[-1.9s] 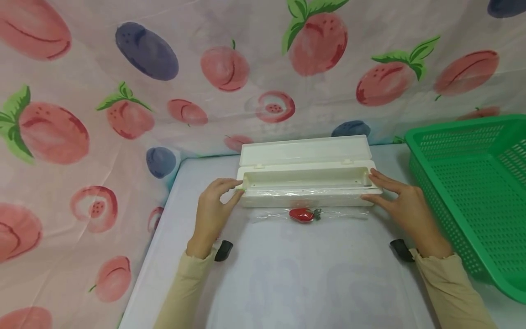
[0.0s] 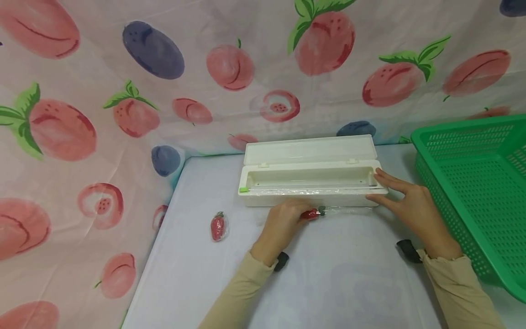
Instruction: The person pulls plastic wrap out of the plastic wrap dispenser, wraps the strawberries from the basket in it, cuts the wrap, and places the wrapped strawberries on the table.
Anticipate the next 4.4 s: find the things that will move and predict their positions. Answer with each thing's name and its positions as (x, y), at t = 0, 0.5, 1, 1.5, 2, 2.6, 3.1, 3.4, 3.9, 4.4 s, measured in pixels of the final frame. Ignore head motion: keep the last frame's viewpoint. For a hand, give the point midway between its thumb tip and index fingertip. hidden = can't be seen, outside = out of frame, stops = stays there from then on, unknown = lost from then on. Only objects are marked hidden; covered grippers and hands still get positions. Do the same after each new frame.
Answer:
red toy strawberry: (309, 214) (312, 218) (313, 225) (313, 228) (316, 230) (316, 229) stops
clear plastic wrap sheet: (316, 211) (317, 214) (318, 223) (319, 225) stops
left hand: (312, 215) (313, 219) (314, 228) (316, 229) (317, 226) (315, 225) (318, 232) (317, 232) (319, 234) (320, 226)
right hand: (372, 185) (373, 186) (375, 185) (357, 199) (320, 231) (321, 231) (322, 234) (322, 233) (322, 232) (324, 228)

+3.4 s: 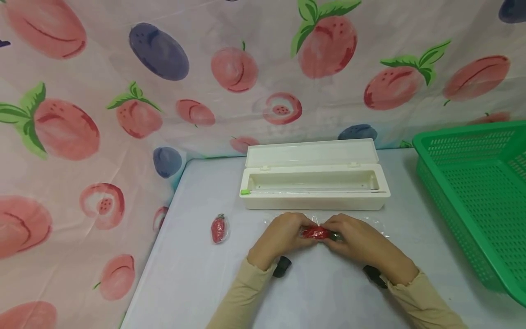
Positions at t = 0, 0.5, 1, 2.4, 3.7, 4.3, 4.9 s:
red toy strawberry: (319, 234) (320, 233) (321, 232) (319, 237) (324, 228) (325, 214) (322, 209)
clear plastic wrap sheet: (321, 230) (321, 232) (321, 232) (319, 236) (323, 231) (322, 221) (319, 219)
left hand: (318, 235) (320, 237) (321, 229) (320, 233) (322, 225) (323, 216) (320, 208)
right hand: (324, 236) (324, 235) (325, 231) (326, 233) (330, 206) (334, 211) (328, 214)

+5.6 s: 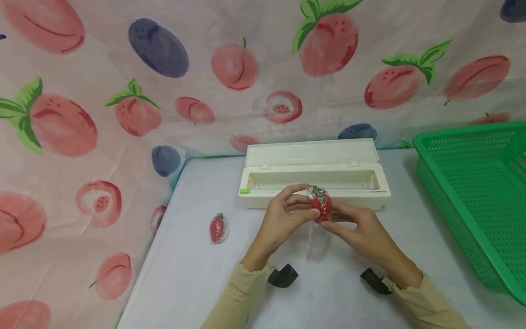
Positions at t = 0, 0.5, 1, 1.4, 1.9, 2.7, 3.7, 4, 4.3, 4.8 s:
red toy strawberry: (321, 206) (319, 205) (316, 209) (318, 216) (316, 211) (325, 225) (326, 212) stops
clear plastic wrap sheet: (319, 216) (320, 214) (318, 211) (319, 216) (319, 208) (327, 220) (326, 212) stops
left hand: (316, 199) (321, 208) (318, 208) (316, 217) (317, 214) (325, 225) (326, 212) (323, 212) (325, 213) (324, 222)
right hand: (323, 213) (324, 212) (324, 212) (328, 210) stops

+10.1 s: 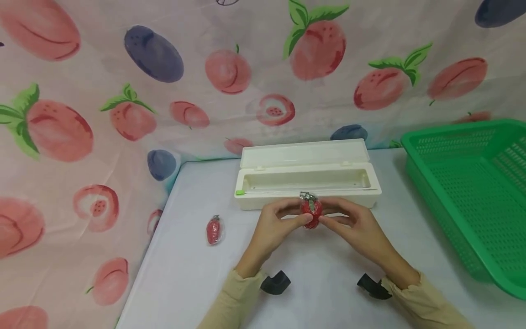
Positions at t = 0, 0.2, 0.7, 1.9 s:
red toy strawberry: (311, 211) (300, 213) (262, 220) (238, 230)
clear plastic wrap sheet: (311, 209) (300, 211) (262, 218) (238, 229)
left hand: (311, 209) (300, 210) (262, 217) (238, 226)
right hand: (319, 210) (322, 211) (338, 213) (354, 219)

